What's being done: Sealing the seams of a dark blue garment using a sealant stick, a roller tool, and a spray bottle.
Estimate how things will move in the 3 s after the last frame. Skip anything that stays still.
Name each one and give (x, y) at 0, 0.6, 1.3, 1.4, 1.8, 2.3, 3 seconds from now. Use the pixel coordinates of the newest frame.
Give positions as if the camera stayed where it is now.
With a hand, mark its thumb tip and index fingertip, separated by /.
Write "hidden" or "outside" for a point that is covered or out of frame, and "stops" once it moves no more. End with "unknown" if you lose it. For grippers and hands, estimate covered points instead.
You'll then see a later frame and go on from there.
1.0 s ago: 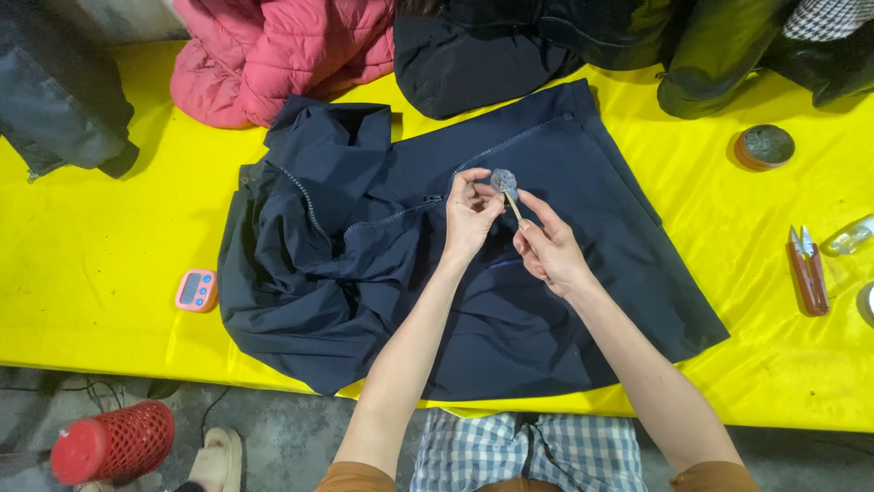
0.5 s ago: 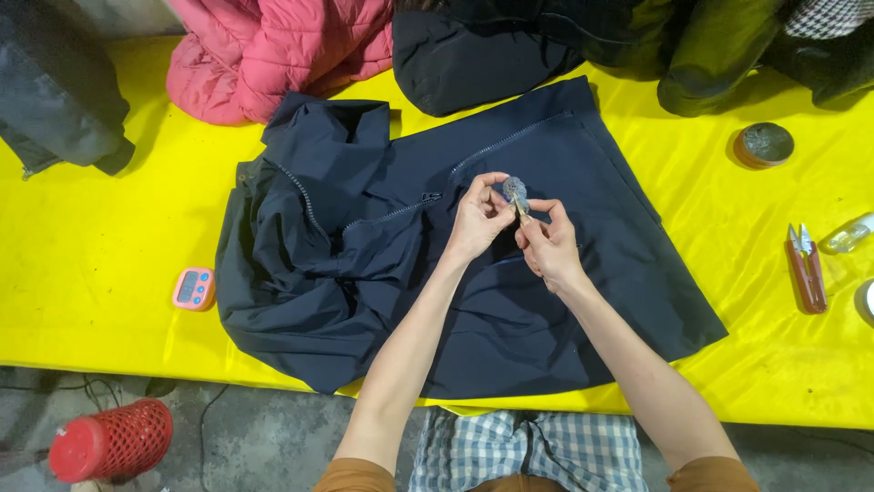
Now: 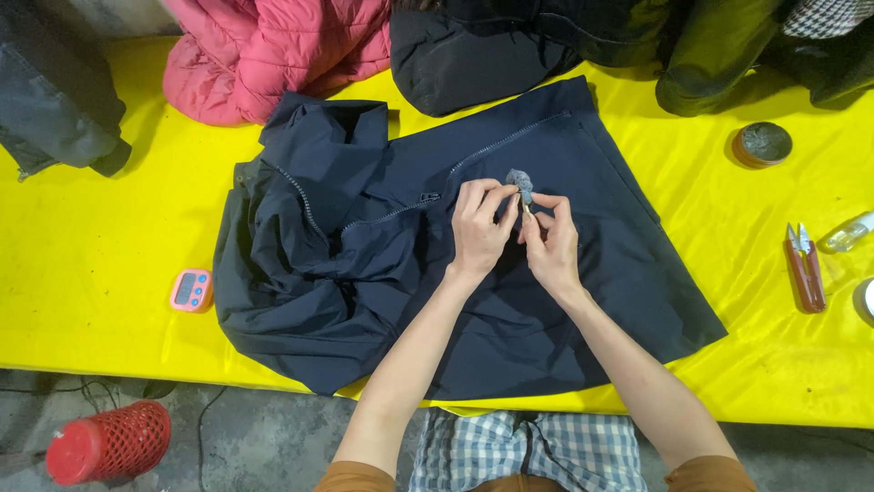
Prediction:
small round blue-gray patch: (519, 184) (517, 184) (520, 190) (520, 188) (513, 195) (516, 201) (513, 203)
left hand: (513, 193)/(511, 189) (519, 194)/(508, 190) (525, 204)/(519, 187) (516, 197)/(516, 183) (515, 210)/(517, 187) (526, 208)/(522, 192) (516, 204)/(519, 188)

